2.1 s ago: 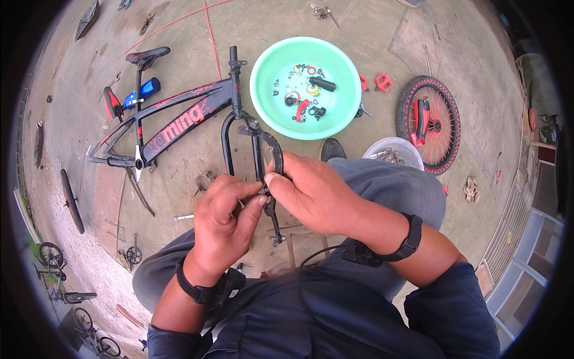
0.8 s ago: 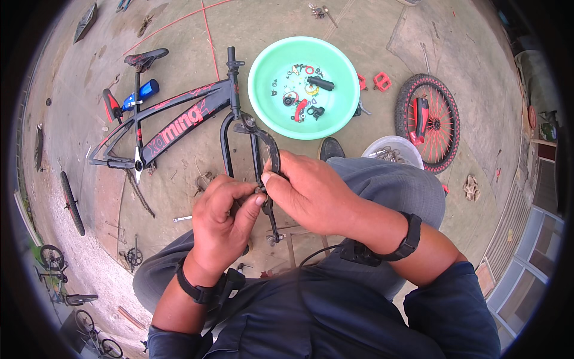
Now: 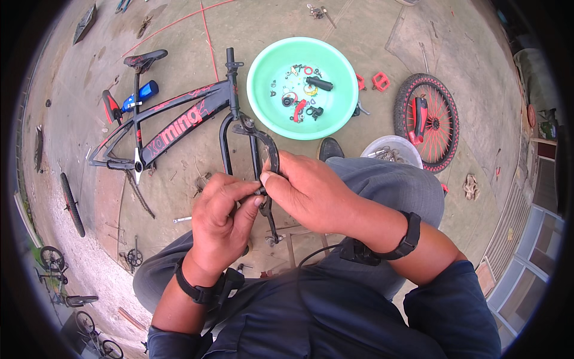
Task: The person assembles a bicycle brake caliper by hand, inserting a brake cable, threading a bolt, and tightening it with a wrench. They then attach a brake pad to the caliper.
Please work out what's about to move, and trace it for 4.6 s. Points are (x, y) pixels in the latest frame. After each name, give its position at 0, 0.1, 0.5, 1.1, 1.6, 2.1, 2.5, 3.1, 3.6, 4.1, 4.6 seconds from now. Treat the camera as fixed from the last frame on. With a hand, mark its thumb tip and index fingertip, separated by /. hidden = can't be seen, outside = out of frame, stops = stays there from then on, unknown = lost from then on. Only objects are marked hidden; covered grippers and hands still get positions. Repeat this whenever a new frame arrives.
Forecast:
black brake caliper: (266, 184) (268, 183) (276, 180) (426, 127) (427, 126) (424, 120) (423, 115) (421, 113) (367, 108) (280, 153) (247, 170)
small dark nut: (259, 191) (259, 191) (236, 177) hidden hidden hidden hidden hidden hidden hidden hidden
silver cap nut: hidden hidden hidden hidden hidden hidden hidden hidden (264, 119) (229, 162) (242, 172)
left hand: (257, 198)/(255, 187) (259, 199)/(256, 187) (238, 182)/(234, 171) (265, 109)/(267, 108) (274, 114)/(277, 114) (276, 114)/(282, 110) (282, 113)/(285, 110) (287, 104)/(287, 102) (262, 122)/(264, 114) (225, 166)/(226, 159) (239, 180)/(231, 177)

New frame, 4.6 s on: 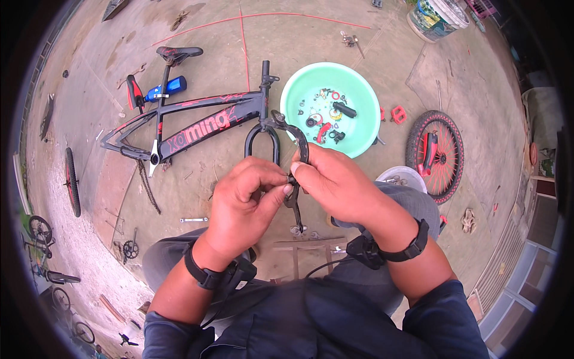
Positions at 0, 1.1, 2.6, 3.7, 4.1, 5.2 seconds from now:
black brake caliper: (295, 180) (286, 187) stops
silver cap nut: (291, 180) (280, 188) stops
left hand: (285, 188)/(281, 184) (282, 197)/(277, 188) (278, 199)/(271, 192) (278, 198)/(273, 187) stops
right hand: (298, 166)/(301, 172) (290, 176)/(294, 176) stops

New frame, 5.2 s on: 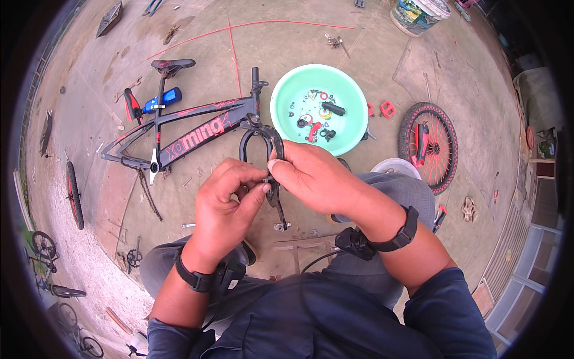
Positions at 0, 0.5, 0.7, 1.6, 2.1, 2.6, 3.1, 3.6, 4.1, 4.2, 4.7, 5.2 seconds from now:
black brake caliper: (273, 178) (272, 178) (273, 178) (268, 176) (267, 176) (264, 176) (260, 178) (265, 180) (271, 182) stops
left hand: (266, 189)/(263, 177) (264, 188)/(259, 178) (268, 191)/(263, 180) (261, 185)/(258, 177) (262, 188)/(256, 178) (260, 188)/(255, 178) (254, 190)/(252, 181) (255, 190)/(254, 182) (256, 191)/(256, 179) (257, 192)/(256, 181) (264, 194)/(260, 181) (265, 192)/(262, 180)
right hand: (275, 164)/(280, 167) (276, 164)/(282, 166) (276, 165)/(282, 168) (271, 166)/(280, 168) (269, 167)/(277, 166) (266, 169)/(276, 169) (262, 170)/(276, 172) (267, 167)/(272, 167) (272, 167)/(270, 176) (274, 166)/(271, 175) (274, 170)/(272, 179) (273, 170)/(275, 176)

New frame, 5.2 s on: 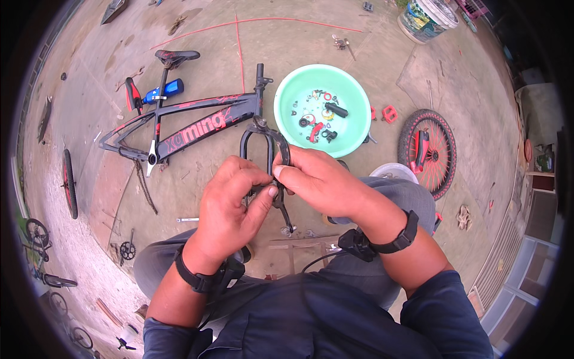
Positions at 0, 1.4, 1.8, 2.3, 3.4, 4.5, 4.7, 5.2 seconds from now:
right hand: (279, 170)/(280, 175) (284, 184)/(279, 171) (282, 184)/(276, 170) (289, 187)/(279, 167) (289, 184)/(282, 168) stops

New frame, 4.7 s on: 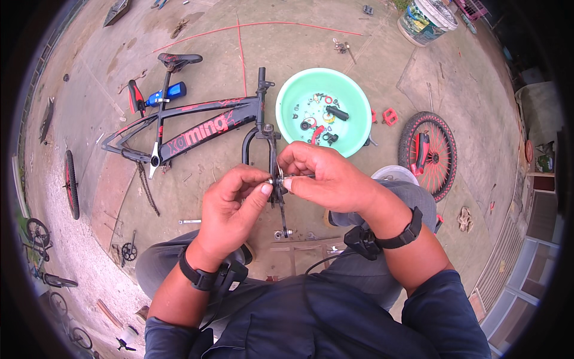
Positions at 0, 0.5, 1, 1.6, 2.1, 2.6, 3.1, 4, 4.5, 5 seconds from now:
left hand: (266, 191)/(267, 178) (268, 189)/(267, 177) (267, 191)/(269, 180) (268, 191)/(268, 181) (272, 194)/(270, 176) (273, 194)/(272, 176) (276, 196)/(275, 178) unknown

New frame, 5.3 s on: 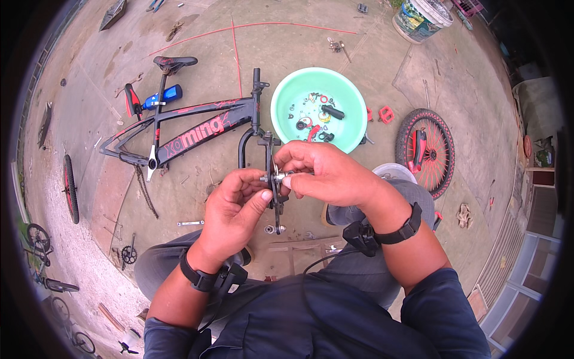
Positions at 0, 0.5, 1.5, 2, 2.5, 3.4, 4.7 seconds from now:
black brake caliper: (273, 180) (273, 180) (297, 187) (287, 189) (277, 182) (308, 156) (355, 151)
silver cap nut: (264, 179) (264, 179) (290, 189) (292, 184) (277, 179) (307, 150) (356, 146)
left hand: (266, 195)/(267, 175) (266, 194)/(267, 175) (290, 204)/(285, 187) (264, 221)/(254, 203) (279, 257)/(271, 241) (290, 286)/(281, 268) (299, 263)/(294, 250)
right hand: (287, 183)/(274, 170) (286, 181)/(274, 171) (287, 181)/(301, 182) (287, 178)/(290, 177) (271, 173)/(276, 172) (306, 139)/(302, 144) (357, 134)/(353, 139)

